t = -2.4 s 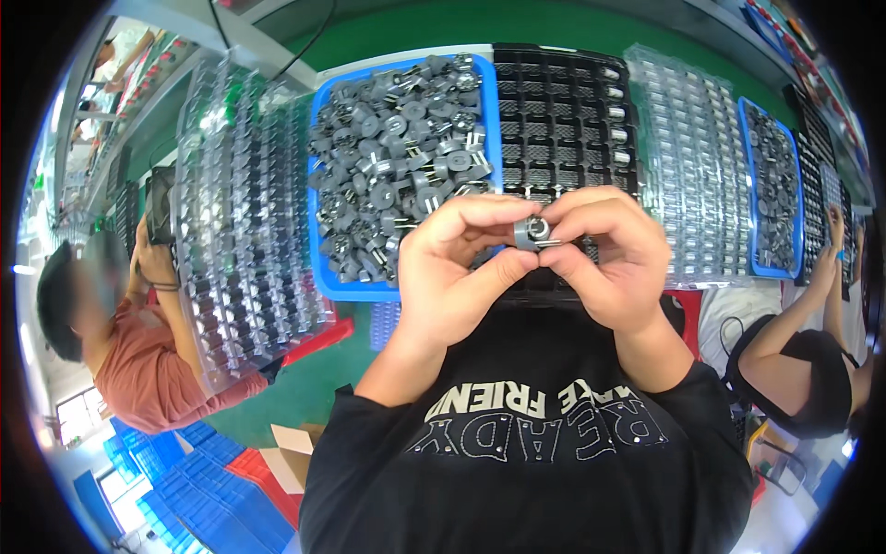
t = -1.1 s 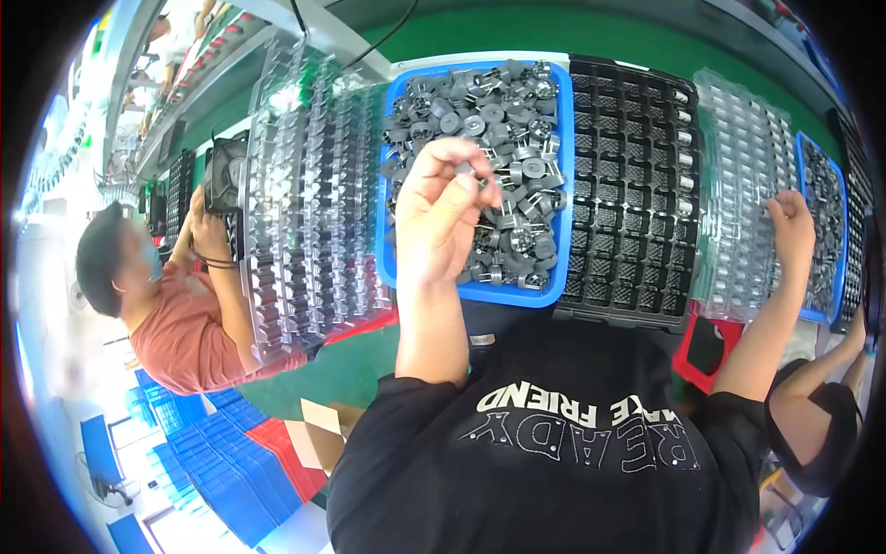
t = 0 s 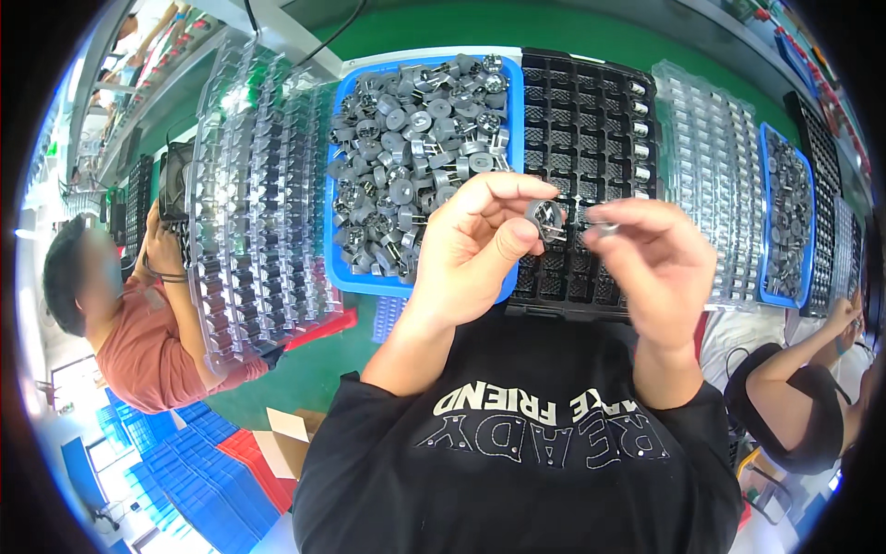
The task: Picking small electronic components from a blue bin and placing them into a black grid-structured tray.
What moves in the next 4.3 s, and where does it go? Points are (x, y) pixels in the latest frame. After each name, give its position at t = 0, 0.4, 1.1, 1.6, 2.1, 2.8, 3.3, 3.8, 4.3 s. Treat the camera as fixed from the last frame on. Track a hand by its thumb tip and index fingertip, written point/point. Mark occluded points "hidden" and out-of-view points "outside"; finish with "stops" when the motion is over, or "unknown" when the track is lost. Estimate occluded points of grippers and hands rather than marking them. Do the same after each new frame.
gray round pronged component: (544, 217) (533, 229) (549, 245) (581, 259) (655, 223) (648, 220) stops
gray round pronged component: hidden hidden hidden hidden hidden (379, 164) (412, 158) (578, 225) (579, 234)
small silver metal insert: (601, 227) (555, 236) (561, 251) (572, 266) hidden hidden hidden hidden hidden
left hand: (534, 225)/(544, 190) (529, 240)/(539, 201) (541, 256)/(539, 220) (567, 273)/(555, 245) (403, 192)/(388, 164) (381, 170)/(376, 172) (437, 173)/(445, 133) (570, 248)/(572, 184) (572, 260)/(577, 201)
right hand: (609, 236)/(608, 206) (553, 247)/(555, 214) (551, 265)/(565, 230) (585, 272)/(592, 262) (648, 232)/(652, 229) (738, 186)/(745, 189) (751, 182)/(750, 171) (590, 242)/(599, 216) (570, 269)/(596, 232)

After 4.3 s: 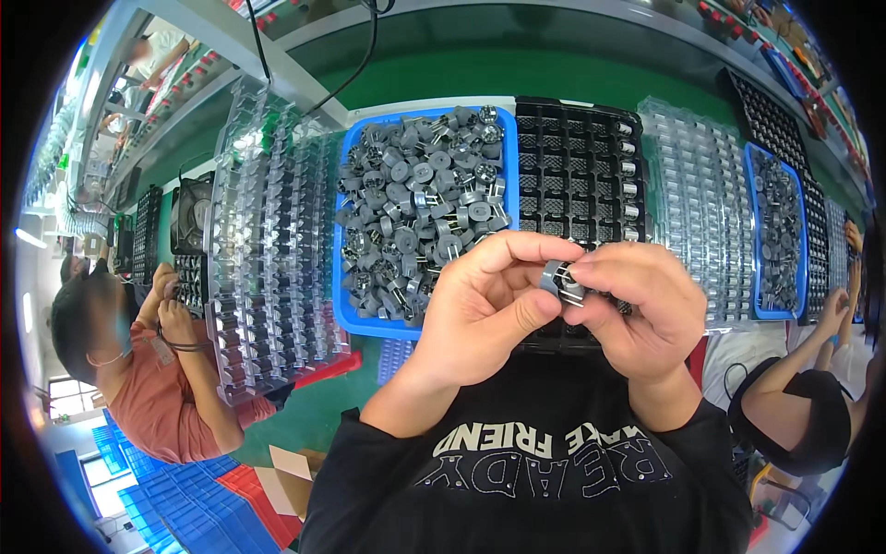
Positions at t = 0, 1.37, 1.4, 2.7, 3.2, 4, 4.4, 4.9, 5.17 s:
gray round pronged component: (556, 278) (612, 122) (612, 125) (601, 126) stops
gray round pronged component: hidden hidden hidden (430, 208) (514, 239) (536, 271) (538, 277) (610, 301) (622, 285)
small silver metal insert: hidden hidden hidden hidden (550, 248) (544, 283) (545, 290) hidden hidden
left hand: (559, 300)/(564, 246) (442, 212)/(432, 185) (438, 212)/(428, 191) (424, 215)/(430, 174) (503, 248)/(518, 201) (518, 311)/(529, 238) (531, 325)/(531, 249) (495, 306)/(476, 255) (427, 246)/(422, 227)
right hand: (559, 308)/(580, 273) (623, 122)/(622, 119) (619, 124)/(616, 119) (730, 191)/(731, 181) (551, 263)/(556, 231) (528, 311)/(549, 272) (533, 310)/(552, 280) (623, 314)/(629, 310) (637, 301)/(632, 294)

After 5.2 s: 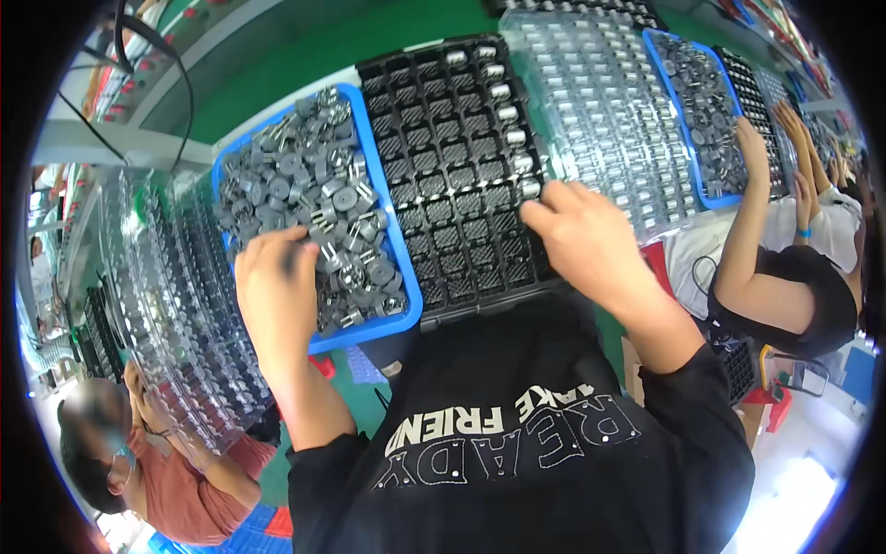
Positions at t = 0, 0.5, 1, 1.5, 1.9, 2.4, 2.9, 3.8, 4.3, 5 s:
gray round pronged component: (293, 255) (280, 249) (267, 244) (319, 220) (363, 228) (374, 255) (382, 272) (547, 264) stops
gray round pronged component: hidden hidden hidden hidden hidden hidden hidden hidden (356, 272) (310, 246)
small silver metal insert: hidden hidden hidden (530, 160) (428, 240) (404, 257) (412, 270) hidden hidden hidden
left hand: (308, 251)/(296, 234) (330, 262)/(331, 234) (282, 248)/(268, 230) (301, 232)/(319, 187) (356, 246)/(339, 187) (383, 284)/(366, 197) (396, 297)/(367, 220) (370, 280)/(360, 249) (355, 282)/(343, 263) (309, 249)/(308, 209)
right hand: (553, 226)/(544, 220) (642, 114)/(655, 112) (645, 113)/(645, 105) (534, 167)/(528, 138) (425, 266)/(429, 207) (399, 289)/(401, 229) (408, 299)/(410, 245) (563, 276)/(560, 264) (647, 141)/(665, 132) (661, 119)/(659, 108)

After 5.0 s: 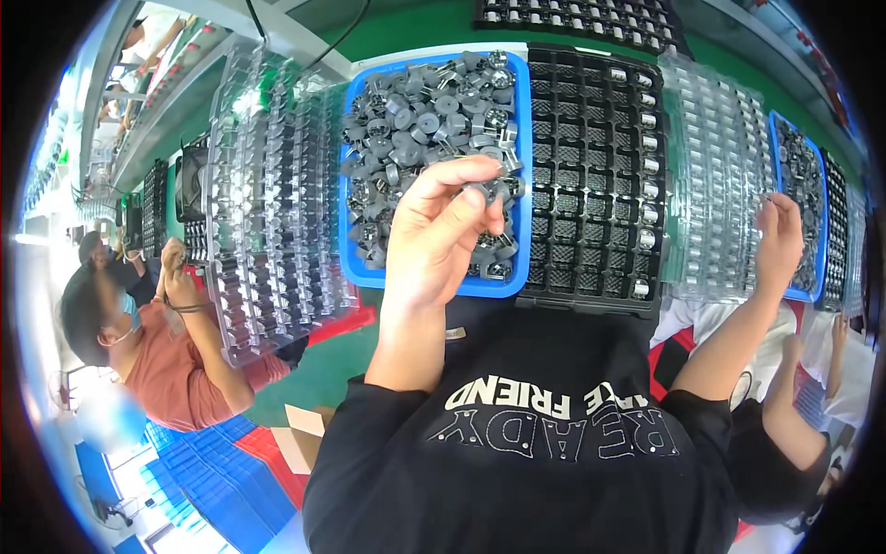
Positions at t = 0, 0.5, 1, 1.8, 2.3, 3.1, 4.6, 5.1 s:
gray round pronged component: (483, 193) (534, 231) (545, 252) (671, 261) (642, 266) stops
gray round pronged component: hidden hidden hidden hidden hidden (447, 213) (576, 223) (584, 230)
small silver metal insert: (764, 202) (612, 236) (559, 256) hidden hidden hidden hidden hidden
left hand: (466, 195)/(473, 160) (492, 196)/(546, 203) (520, 206)/(559, 235) (513, 255)/(515, 207) (478, 256)/(490, 226) (437, 224)/(437, 207) (571, 242)/(574, 185) (578, 252)/(575, 199)
right hand: (762, 203)/(764, 192) (600, 251)/(615, 218) (555, 276)/(566, 244) (678, 273)/(686, 265) (654, 277)/(657, 263) (757, 228)/(759, 220) (581, 248)/(598, 208) (596, 245)/(613, 231)

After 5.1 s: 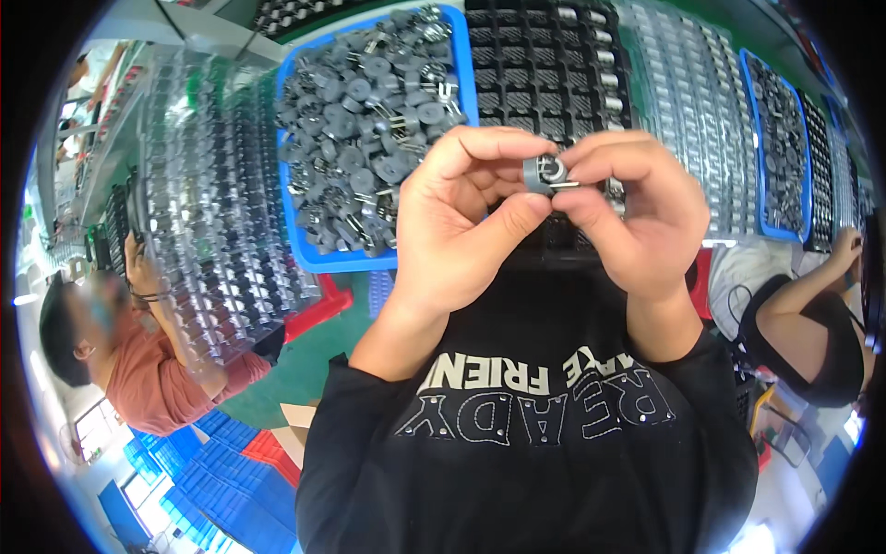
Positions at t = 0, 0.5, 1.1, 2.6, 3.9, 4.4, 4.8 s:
gray round pronged component: (543, 173) (602, 239) (593, 240) stops
gray round pronged component: hidden hidden (429, 209) (528, 188) (563, 240) stops
gray round pronged component: hidden hidden hidden hidden (387, 163) (384, 146) (512, 171)
left hand: (541, 200)/(529, 140) (441, 224)/(450, 182) (428, 219)/(436, 198) (516, 203)/(522, 148) (378, 171)/(373, 152) (351, 156)/(358, 130) (496, 187)/(508, 132)
right hand: (561, 191)/(579, 172) (608, 253)/(611, 246) (728, 183)/(742, 177) (535, 215)/(554, 174) (734, 186)/(740, 183) (741, 192)/(740, 185) (620, 191)/(629, 160)

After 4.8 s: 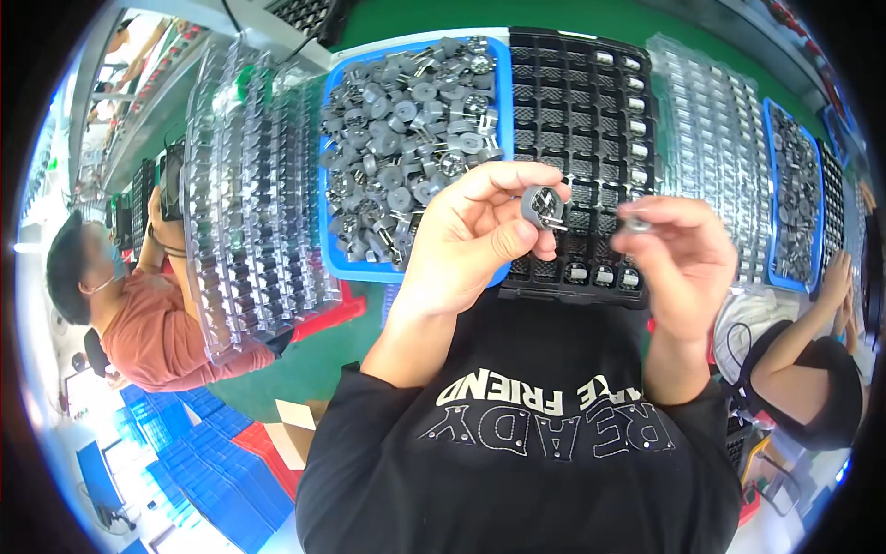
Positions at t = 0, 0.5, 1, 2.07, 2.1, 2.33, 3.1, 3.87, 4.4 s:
gray round pronged component: (541, 205) (552, 223) (601, 205) (554, 269) stops
gray round pronged component: hidden hidden hidden (416, 136) (415, 135) (393, 149) (519, 197) (528, 229) (535, 267)
small silver metal insert: (635, 224) (570, 236) hidden hidden hidden hidden hidden hidden hidden
small silver metal insert: hidden hidden hidden hidden hidden hidden (606, 216) (547, 237) hidden
left hand: (527, 222)/(542, 170) (543, 243)/(553, 180) (508, 202)/(517, 155) (418, 149)/(405, 112) (416, 150)/(405, 114) (408, 151)/(397, 129) (511, 208)/(525, 148) (528, 253)/(540, 188) (487, 255)/(484, 210)
right hand: (638, 234)/(649, 206) (554, 257)/(574, 214) (615, 224)/(621, 220) (752, 260)/(756, 258) (752, 260)/(756, 257) (751, 255)/(751, 247) (601, 230)/(613, 197) (545, 247)/(555, 215) (555, 276)/(558, 271)

